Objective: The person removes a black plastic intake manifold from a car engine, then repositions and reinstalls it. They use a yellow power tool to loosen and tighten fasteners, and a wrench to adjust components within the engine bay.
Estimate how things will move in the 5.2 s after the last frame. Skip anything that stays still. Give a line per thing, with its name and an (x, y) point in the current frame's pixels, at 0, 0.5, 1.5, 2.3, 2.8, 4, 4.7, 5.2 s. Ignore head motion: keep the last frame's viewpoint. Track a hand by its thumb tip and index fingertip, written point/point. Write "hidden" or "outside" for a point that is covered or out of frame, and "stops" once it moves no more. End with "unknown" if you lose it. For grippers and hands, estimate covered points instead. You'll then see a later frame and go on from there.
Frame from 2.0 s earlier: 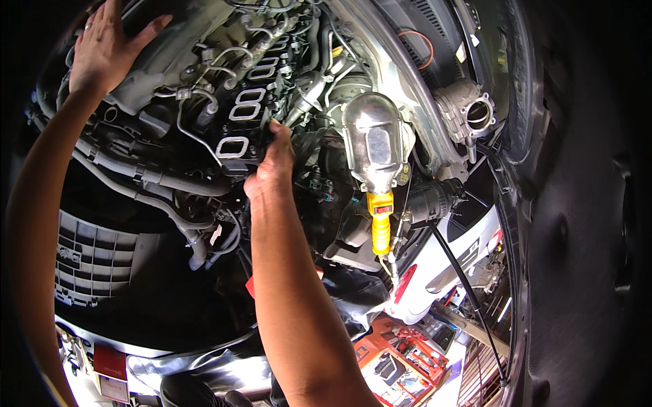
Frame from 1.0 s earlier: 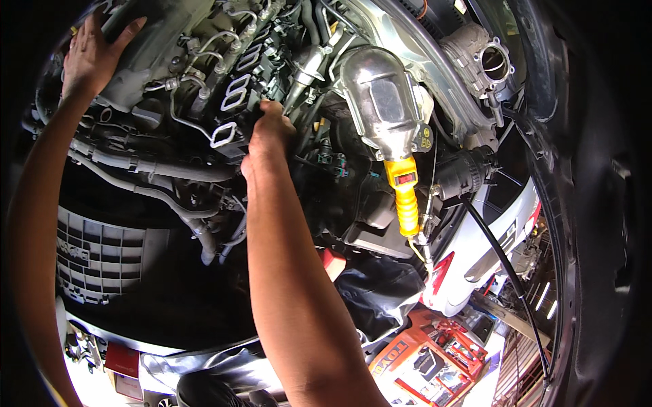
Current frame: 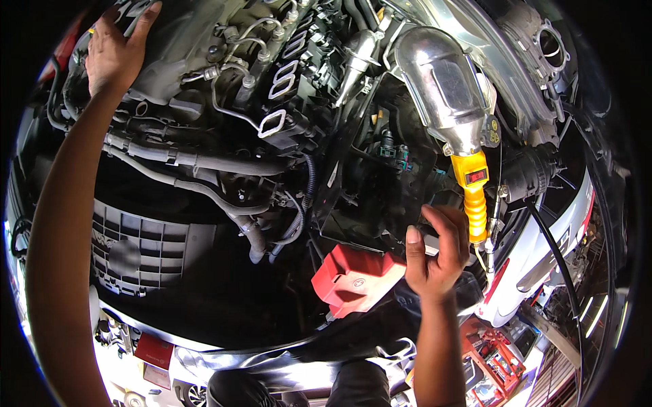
metal work lamp with yellow handle: (456, 130) (456, 130) (456, 130) (456, 130) (456, 130) (471, 98) (453, 109) (453, 107)
left hand: (148, 19)/(115, 13) (163, 327)/(114, 296) (186, 302)/(139, 291) (172, 304)/(133, 293) (179, 286)/(142, 280) (240, 343)/(206, 350) (249, 331)/(208, 346) (292, 287)/(244, 281)
right hand: (403, 233)/(425, 203) (408, 216)/(424, 176) (404, 211)/(410, 174) (418, 213)/(425, 184) (556, 127)/(546, 98) (479, 172)/(486, 150) (497, 150)/(508, 121) outside/(355, 3)

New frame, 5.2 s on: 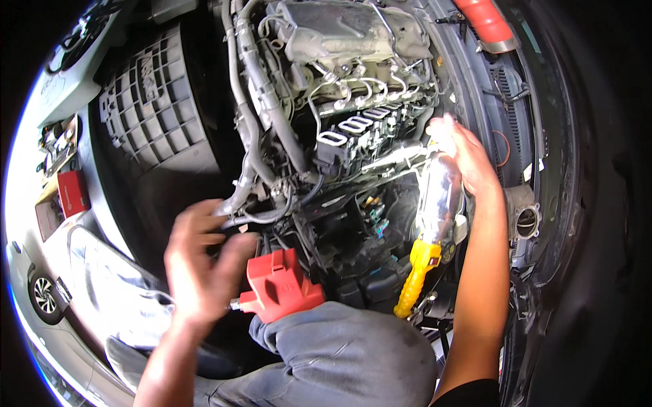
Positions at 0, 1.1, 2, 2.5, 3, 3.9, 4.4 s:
metal work lamp with yellow handle: (432, 226) (445, 217) (463, 233) (465, 226) (470, 211) stops
left hand: (244, 248)/(214, 212) (345, 188)/(319, 188) (336, 176)/(325, 185) (334, 166)/(326, 185) (338, 160)/(334, 175) (359, 181)/(328, 168) (349, 176)/(323, 166)
right hand: (450, 118)/(433, 123) (428, 283)/(447, 272) (448, 294)/(471, 285) (405, 137)/(401, 137) (399, 147)/(403, 154) (404, 142)/(401, 136) (391, 134)/(395, 130)

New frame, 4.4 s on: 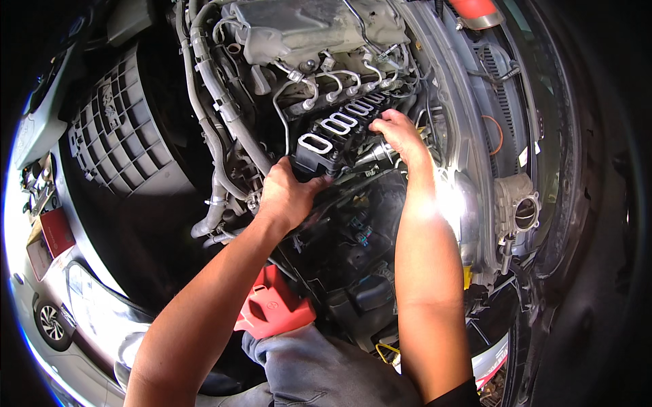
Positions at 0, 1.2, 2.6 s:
black plastic intake manifold: (341, 135) (339, 135) (328, 133)
left hand: (327, 180)/(300, 171) (332, 178)/(296, 184) (326, 164)/(300, 180)

